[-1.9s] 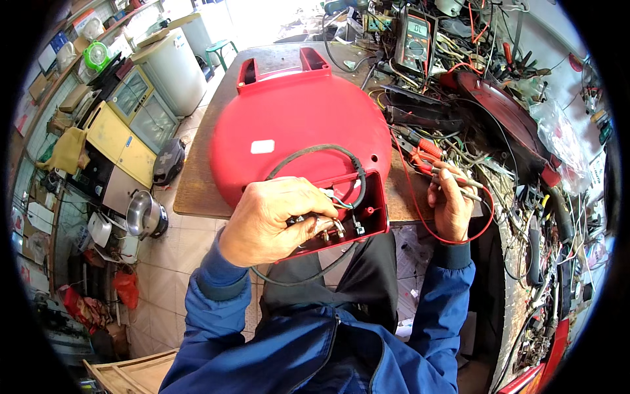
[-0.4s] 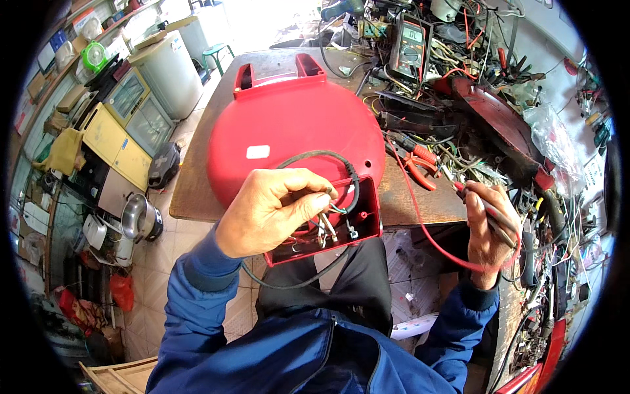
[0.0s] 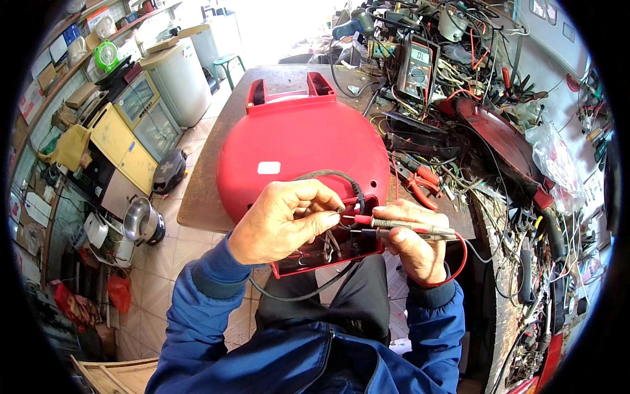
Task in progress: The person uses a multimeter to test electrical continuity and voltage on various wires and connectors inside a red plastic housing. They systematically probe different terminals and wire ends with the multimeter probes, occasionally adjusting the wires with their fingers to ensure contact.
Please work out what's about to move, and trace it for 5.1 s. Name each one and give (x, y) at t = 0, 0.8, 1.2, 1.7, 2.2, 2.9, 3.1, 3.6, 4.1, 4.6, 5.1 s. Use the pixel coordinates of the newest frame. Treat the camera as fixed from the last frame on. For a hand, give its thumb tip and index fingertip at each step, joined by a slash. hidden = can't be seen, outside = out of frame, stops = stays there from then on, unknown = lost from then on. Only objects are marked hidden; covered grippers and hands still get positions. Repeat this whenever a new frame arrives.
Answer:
red multimeter probe: (404, 226) (397, 219) (400, 219) (396, 218) (392, 216) (374, 208) (377, 226) (371, 225) (375, 232) (378, 228) (371, 207)
black multimeter probe: (408, 234) (405, 229) (413, 227) (429, 224) (415, 212) (409, 200) (396, 226) (384, 219) (350, 224) (360, 222) (409, 201)
bundle of wires with metal connectors: (330, 234) (333, 244) (334, 251) (339, 254) (340, 255) (338, 254) (338, 257) (335, 253) (333, 249) (330, 245) (329, 238)
left hand: (336, 219)/(340, 208) (337, 226)/(341, 217) (341, 231)/(345, 222) (335, 221)/(335, 215) (333, 219)/(330, 213) (329, 216)/(327, 209) (331, 221)/(328, 213) (330, 222)/(325, 214) (324, 225)/(319, 218) (323, 221)/(316, 215) (313, 205)/(312, 200)
right hand: (390, 236)/(377, 215) (386, 228)/(371, 212) (390, 223)/(373, 213) (380, 232)/(383, 218) (370, 230)/(376, 229) (369, 223)/(372, 226) (354, 240)/(362, 237) (348, 239)/(364, 239) (337, 242)/(335, 232) (343, 244)/(349, 240) (374, 228)/(371, 221)

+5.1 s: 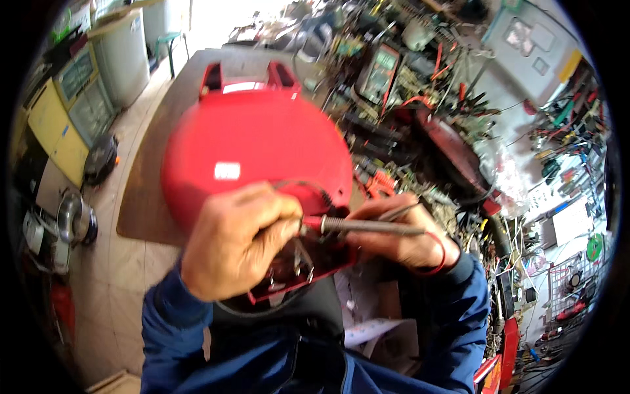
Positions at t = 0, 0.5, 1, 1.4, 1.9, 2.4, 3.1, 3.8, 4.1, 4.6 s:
red multimeter probe: (359, 226) (382, 237) (424, 228) (431, 236) (428, 239) (417, 244) (314, 195) (325, 252) (347, 269) (347, 269)
black multimeter probe: (390, 215) (370, 243) (369, 245) (371, 250) (364, 251) (421, 220) (349, 286) (346, 286) (344, 289) (339, 288)
black power cord with plug: (274, 319) (274, 319) (274, 319) (274, 319) (274, 319) (274, 319) (274, 319) (339, 283) (337, 286) (339, 289)
left hand: (292, 222)/(292, 216) (282, 221)/(280, 216) (288, 222)/(281, 216) (283, 223)/(276, 220) (284, 227)/(278, 218) (285, 225)/(280, 218) (269, 204)/(270, 200) (296, 252)/(303, 245) (298, 268)/(306, 255) (316, 285)/(312, 269)
right hand: (354, 242)/(348, 234) (335, 258)/(341, 254) (345, 258)/(344, 251) (349, 261)/(345, 253) (340, 261)/(340, 252) (416, 203)/(411, 214) (320, 286)/(334, 269) (327, 277)/(312, 285) (321, 280)/(308, 287) (317, 281)/(307, 281)

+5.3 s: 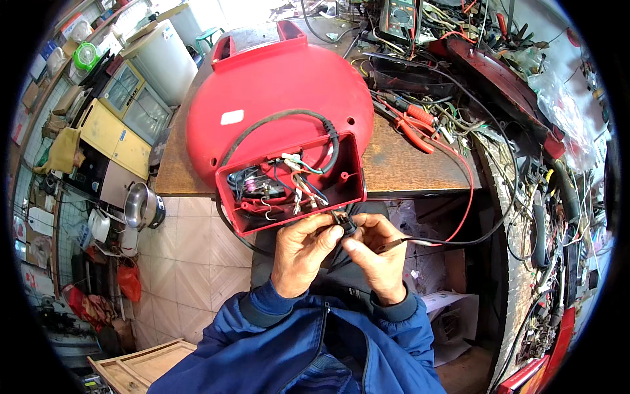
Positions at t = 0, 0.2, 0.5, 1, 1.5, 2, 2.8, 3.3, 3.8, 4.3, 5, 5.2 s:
red multimeter probe: (413, 240) (413, 240) (413, 240) (413, 240) (413, 240) (413, 240) (413, 240) (413, 240) (413, 240) (413, 240) (413, 240) (385, 220)
black multimeter probe: (384, 247) (376, 251) (360, 253) (357, 264) (372, 258) (386, 260) (379, 264) (360, 276) (359, 278) (358, 285) (345, 280) (344, 282)
black power cord with plug: (346, 226) (343, 229) (343, 230) (343, 243) (344, 239) (337, 239) (334, 237) (329, 240) (325, 239) (328, 231) (328, 226) (327, 225)
left hand: (336, 230)/(342, 217) (330, 225)/(337, 214) (327, 223)/(334, 215) (327, 224)/(336, 222) (320, 237)/(336, 222) (335, 246)/(342, 227) (330, 248)/(329, 218) (334, 250)/(321, 215) (331, 246)/(326, 218) (335, 247)/(338, 228) (327, 241)/(331, 226) (323, 241)/(329, 226)
right hand: (343, 238)/(349, 222) (335, 243)/(345, 228) (330, 243)/(345, 236) (331, 243)/(345, 238) (335, 250)/(346, 240) (425, 238)/(372, 244) (351, 254)/(355, 245) (335, 258)/(342, 248) (334, 259)/(341, 248) (333, 260)/(341, 249) (371, 239)/(363, 242) (370, 221)/(369, 231)

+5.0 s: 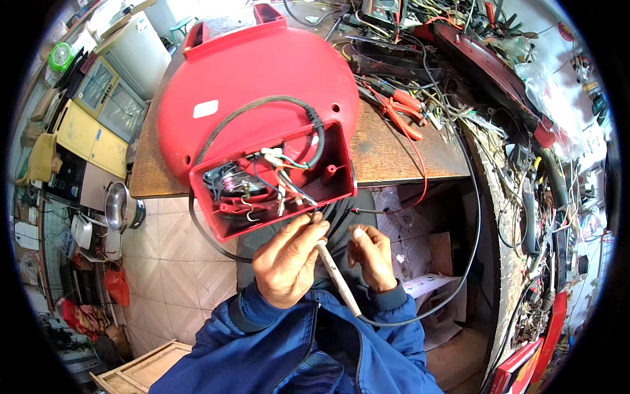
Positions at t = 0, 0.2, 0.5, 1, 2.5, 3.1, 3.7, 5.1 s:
red multimeter probe: (369, 211) (373, 210) (379, 207) (429, 234) (385, 227) (392, 216) (380, 221) (376, 284)
black multimeter probe: (338, 278) (336, 280) (342, 277) (347, 278) (325, 273) (321, 266) (344, 281) (359, 271)
left hand: (315, 237)/(319, 222) (311, 237)/(317, 222) (320, 240)/(324, 223) (323, 242)/(326, 224) (301, 248)/(314, 229) (303, 246)/(313, 230) (318, 243)/(326, 223) (321, 241)/(330, 223)
right hand: (359, 230)/(350, 233) (356, 210)/(355, 220) (373, 206)/(370, 213) (427, 229)/(420, 211) (331, 222)/(331, 201) (340, 218)/(338, 201) (338, 221)/(345, 202) (333, 269)/(340, 243)

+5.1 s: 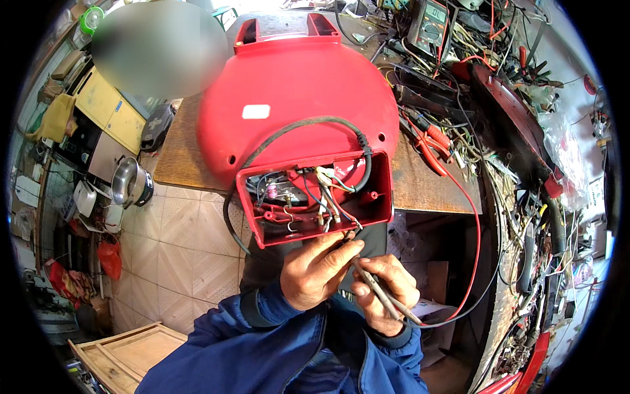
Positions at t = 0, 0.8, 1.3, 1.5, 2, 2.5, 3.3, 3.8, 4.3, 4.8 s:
red multimeter probe: (396, 301) (406, 305) (410, 297) (411, 293) (413, 284) (361, 328) (384, 269) (370, 266) (365, 271) (366, 270)
black multimeter probe: (376, 288) (397, 278) (400, 272) (400, 268) (403, 262) (396, 259) (404, 260) (408, 261) (396, 268) (397, 269)
black power cord with plug: (350, 237) (349, 251) (354, 248) (354, 246) (356, 247) (357, 247) hidden hidden hidden hidden
left hand: (344, 255)/(357, 241) (349, 263)/(354, 237) (348, 255)/(359, 241) (345, 250)/(360, 240) (347, 248)/(358, 237) (351, 248)/(360, 234) (350, 250)/(362, 233) (341, 255)/(345, 237) (328, 264)/(332, 250) (329, 264)/(333, 249)
right hand: (353, 283)/(364, 261) (378, 270)/(376, 258) (384, 267)/(379, 256) (383, 264)/(379, 255) (384, 259)/(381, 249) (356, 333)/(336, 299) (343, 252)/(347, 232) (335, 250)/(335, 237) (336, 256)/(337, 236) (338, 255)/(340, 238)

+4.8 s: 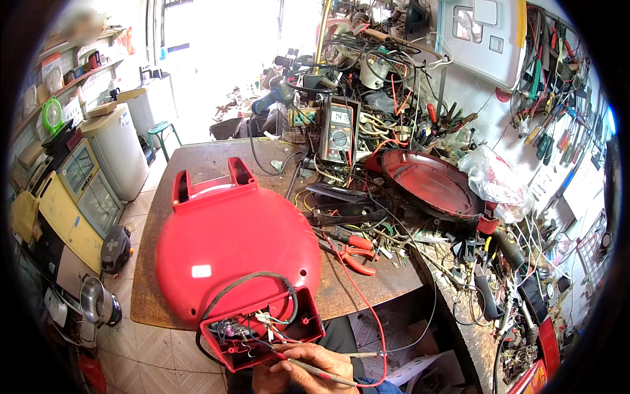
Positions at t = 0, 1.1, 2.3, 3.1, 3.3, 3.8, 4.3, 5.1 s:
black multimeter probe: (358, 355) (373, 354) (369, 352) (364, 353) (360, 353) (363, 351) stops
left hand: (297, 367)/(296, 356) (309, 364)/(309, 347) (307, 360)/(309, 343) (299, 362)/(300, 348) (300, 361)/(301, 349) (298, 363)/(297, 348) (306, 359)/(308, 342) (306, 360)/(308, 343)

